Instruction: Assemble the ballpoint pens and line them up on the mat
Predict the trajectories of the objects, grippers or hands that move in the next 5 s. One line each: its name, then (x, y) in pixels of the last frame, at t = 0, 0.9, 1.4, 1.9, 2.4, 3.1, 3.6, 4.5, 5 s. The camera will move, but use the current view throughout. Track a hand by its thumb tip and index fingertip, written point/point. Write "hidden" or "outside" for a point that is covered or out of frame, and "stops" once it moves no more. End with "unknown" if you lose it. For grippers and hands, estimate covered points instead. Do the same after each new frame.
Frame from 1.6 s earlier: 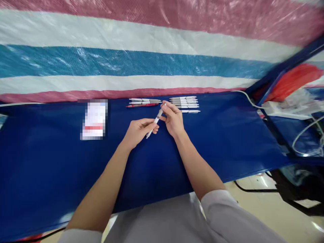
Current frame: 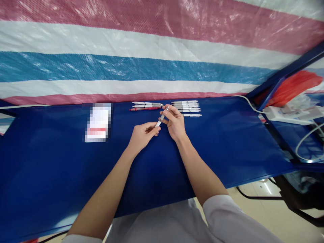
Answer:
white pen barrel: (157, 126) (153, 135) (153, 137) (149, 131) (146, 129) (148, 128) (149, 128) stops
grey pen grip with tip: (164, 113) (165, 114) (177, 109) (174, 109) (169, 108) hidden hidden hidden hidden
black ink refill: hidden hidden (163, 120) (149, 112) (144, 110) (144, 110) (145, 110) (146, 111) (149, 112)
left hand: (161, 128)/(160, 124) (158, 129)/(160, 123) (159, 130)/(161, 126) (151, 125)/(153, 120) (148, 123)/(149, 117) (148, 122)/(148, 115) (149, 122)/(149, 116) (150, 124)/(150, 116) (152, 124)/(152, 117)
right hand: (164, 111)/(166, 106) (168, 109)/(167, 104) (180, 105)/(181, 100) (177, 106)/(178, 100) (168, 111)/(164, 105) (175, 118)/(171, 119) (177, 118)/(171, 119) (176, 117)/(170, 116) (167, 112)/(165, 110)

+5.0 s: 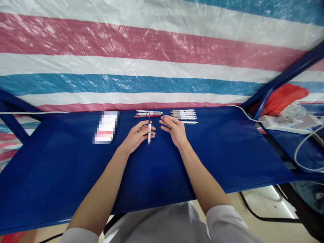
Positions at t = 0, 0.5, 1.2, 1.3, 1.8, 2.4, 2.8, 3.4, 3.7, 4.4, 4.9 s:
black ink refill: (149, 117) (157, 122) (158, 125) (159, 125) (163, 123) (169, 124) (163, 126) (164, 126) (165, 126) (166, 126) (162, 127)
left hand: (151, 128)/(152, 122) (156, 130)/(157, 125) (157, 132)/(157, 126) (158, 132)/(157, 127) (159, 135)/(161, 132) (153, 127)/(153, 125) (150, 124)/(147, 122) (152, 125)/(147, 125) (153, 127)/(147, 126) (157, 131)/(154, 133) (157, 130)/(154, 132)
right hand: (165, 118)/(163, 116) (163, 119)/(162, 117) (161, 122)/(162, 120) (161, 123)/(162, 120) (164, 120)/(165, 117) (175, 115)/(175, 112) (165, 119)/(165, 115) (166, 118)/(167, 116) (168, 118)/(169, 115) (169, 118)/(170, 115) (166, 119)/(167, 116)

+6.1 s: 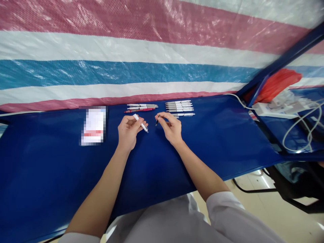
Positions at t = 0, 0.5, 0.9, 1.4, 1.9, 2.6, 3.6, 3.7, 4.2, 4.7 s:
white pen barrel: (141, 124) (142, 124) (143, 125) (142, 124) (145, 126) (149, 130) (148, 127) (148, 126) (142, 127) (144, 127)
black ink refill: (157, 122) (158, 121) (159, 121) (158, 123) (160, 119) (157, 118) (152, 118) (152, 116) (146, 111) (149, 112)
left hand: (144, 119)/(137, 118) (145, 120)/(139, 119) (144, 120)/(142, 117) (143, 119)/(142, 115) (148, 125)/(149, 119) (154, 129)/(156, 129) (152, 127)/(153, 123) (151, 127)/(151, 123) (146, 122)/(147, 120) (148, 123)/(149, 120)
right hand: (159, 118)/(155, 117) (161, 118)/(158, 116) (163, 112)/(162, 108) (161, 113)/(160, 109) (168, 107)/(168, 103) (161, 110)/(161, 107) (155, 113)/(156, 111) (153, 113)/(155, 110) (169, 118)/(165, 113) (172, 119)/(167, 117)

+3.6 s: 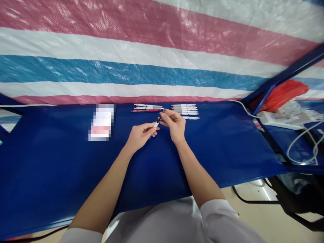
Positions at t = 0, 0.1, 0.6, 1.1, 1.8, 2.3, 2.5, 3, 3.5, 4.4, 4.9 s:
white pen barrel: (154, 127) (154, 126) (149, 126) (151, 127) (152, 127) (152, 128) (151, 128) (149, 127) (148, 126) (152, 129) (152, 127)
grey pen grip with tip: hidden hidden hidden hidden hidden hidden hidden (165, 118) (164, 118) (173, 107) (164, 113)
black ink refill: (159, 119) (159, 117) (154, 112) (156, 113) (157, 114) (158, 114) (156, 114) (155, 113) (153, 113) (161, 119) (157, 122)
left hand: (158, 128)/(159, 124) (157, 127)/(157, 123) (152, 123)/(154, 121) (155, 124)/(155, 121) (156, 125)/(156, 121) (156, 125)/(156, 122) (156, 125)/(156, 122) (153, 124)/(153, 120) (152, 124)/(152, 120) (155, 130)/(156, 128) (155, 128)/(157, 126)
right hand: (162, 114)/(164, 112) (161, 114)/(162, 111) (175, 120)/(171, 115) (178, 121)/(173, 119) (177, 120)/(172, 121) (175, 122)/(169, 122) (173, 123)/(167, 122) (167, 112)/(167, 106) (166, 112)/(166, 108) (177, 101)/(181, 98) (167, 107)/(171, 103)

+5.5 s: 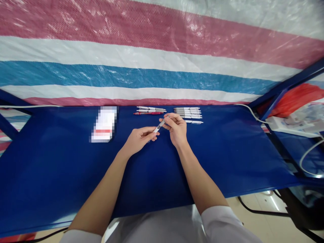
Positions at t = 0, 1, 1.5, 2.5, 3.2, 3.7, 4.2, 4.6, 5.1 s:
white pen barrel: (155, 132) (157, 134) (157, 136) (158, 133) (155, 141) (159, 133) (157, 137) stops
grey pen grip with tip: (163, 123) (165, 126) stops
left hand: (158, 133)/(159, 129) (159, 135)/(161, 131) (160, 137)/(162, 135) (160, 136)/(161, 131) (162, 138)/(164, 136) (161, 136)/(162, 131) (162, 137)/(163, 134) (162, 137)/(163, 136) (162, 139)/(164, 138)
right hand: (165, 118)/(168, 117) (164, 121)/(168, 120) (166, 122)/(169, 122) (167, 121)/(171, 122) (169, 122)/(171, 123) (167, 120)/(170, 119) (166, 122)/(170, 123) (166, 121)/(168, 119) (167, 122)/(169, 121)

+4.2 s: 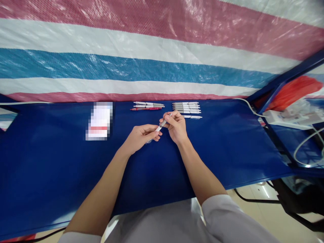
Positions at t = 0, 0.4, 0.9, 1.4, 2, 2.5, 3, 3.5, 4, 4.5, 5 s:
white pen barrel: (155, 132) (156, 132) (156, 134) (156, 129) (156, 127) (154, 137) (156, 126) (156, 132) (155, 132) (156, 128) (153, 139)
left hand: (161, 132)/(162, 129) (161, 132)/(161, 131) (161, 134)/(162, 133) (160, 131)/(161, 130) (158, 130)/(160, 127) (160, 134)/(163, 135) (158, 129)/(160, 127) (160, 132)/(162, 134) (160, 132)/(161, 133) (158, 131)/(160, 130) (161, 136)/(163, 138)
right hand: (165, 116)/(169, 117) (164, 115)/(166, 113) (166, 116)/(168, 115) (166, 114)/(166, 110) (167, 114)/(169, 114) (167, 117)/(165, 116) (166, 112)/(167, 113) (166, 114)/(167, 115) (165, 116)/(165, 112) (164, 115)/(168, 115) (168, 119)/(167, 118)

